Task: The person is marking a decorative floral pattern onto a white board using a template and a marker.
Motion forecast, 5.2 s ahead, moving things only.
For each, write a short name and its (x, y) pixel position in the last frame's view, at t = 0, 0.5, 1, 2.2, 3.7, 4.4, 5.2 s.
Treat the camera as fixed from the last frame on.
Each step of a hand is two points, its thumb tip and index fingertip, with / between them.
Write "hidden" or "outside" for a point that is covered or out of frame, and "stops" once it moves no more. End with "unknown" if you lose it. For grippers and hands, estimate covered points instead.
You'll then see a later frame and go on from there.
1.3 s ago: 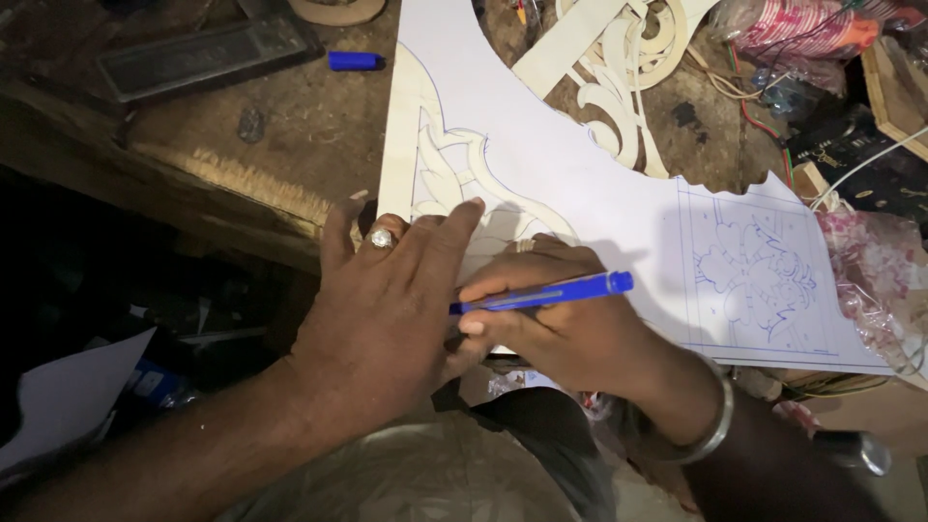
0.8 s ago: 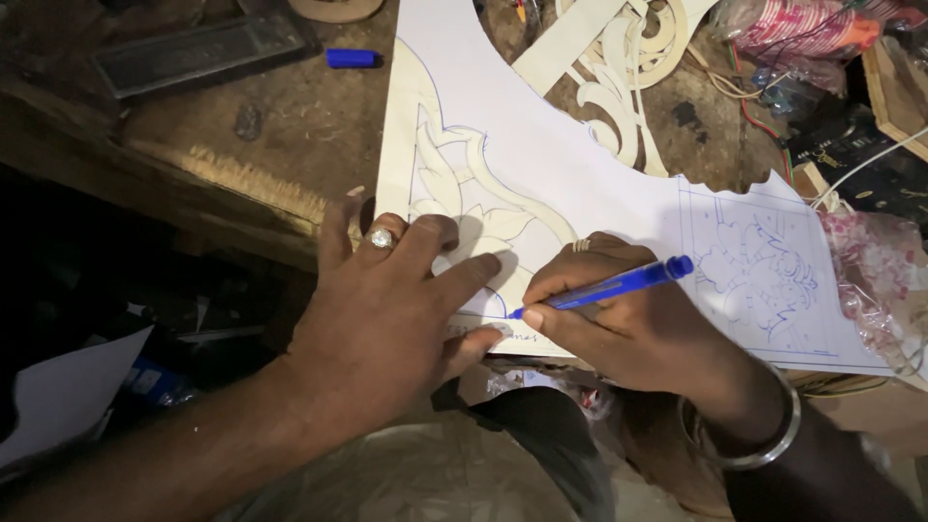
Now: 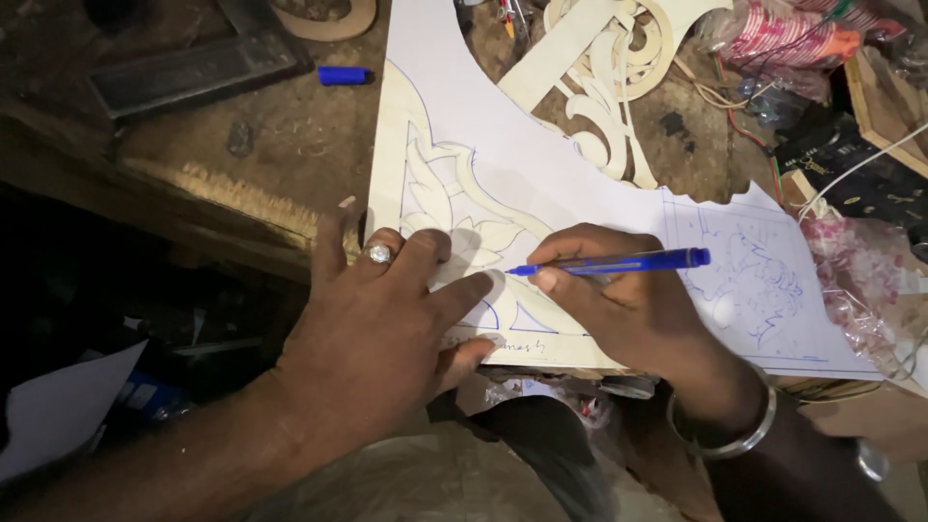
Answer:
blue marker pen: (609, 264) (591, 276) (634, 266) (608, 184) (575, 218) (582, 211) (563, 196)
right hand: (540, 279)/(536, 268) (526, 284)/(525, 268) (561, 283)/(560, 279) (547, 215)/(549, 217) (512, 248)/(514, 248) (518, 245)/(520, 244) (499, 221)/(501, 214)

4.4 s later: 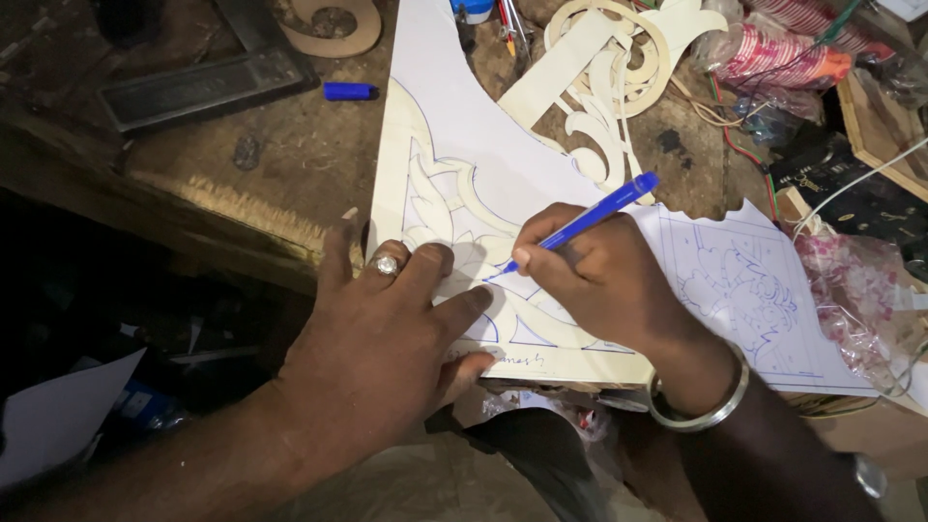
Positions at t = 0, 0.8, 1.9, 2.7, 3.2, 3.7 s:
blue marker pen: (579, 225) (560, 210) (539, 193) (544, 190) (516, 172) (528, 152)
right hand: (517, 258)/(519, 257) (498, 235)/(500, 228) (477, 223)/(480, 222) (482, 217)/(484, 218) (461, 211)/(464, 212) (472, 187)/(475, 190)

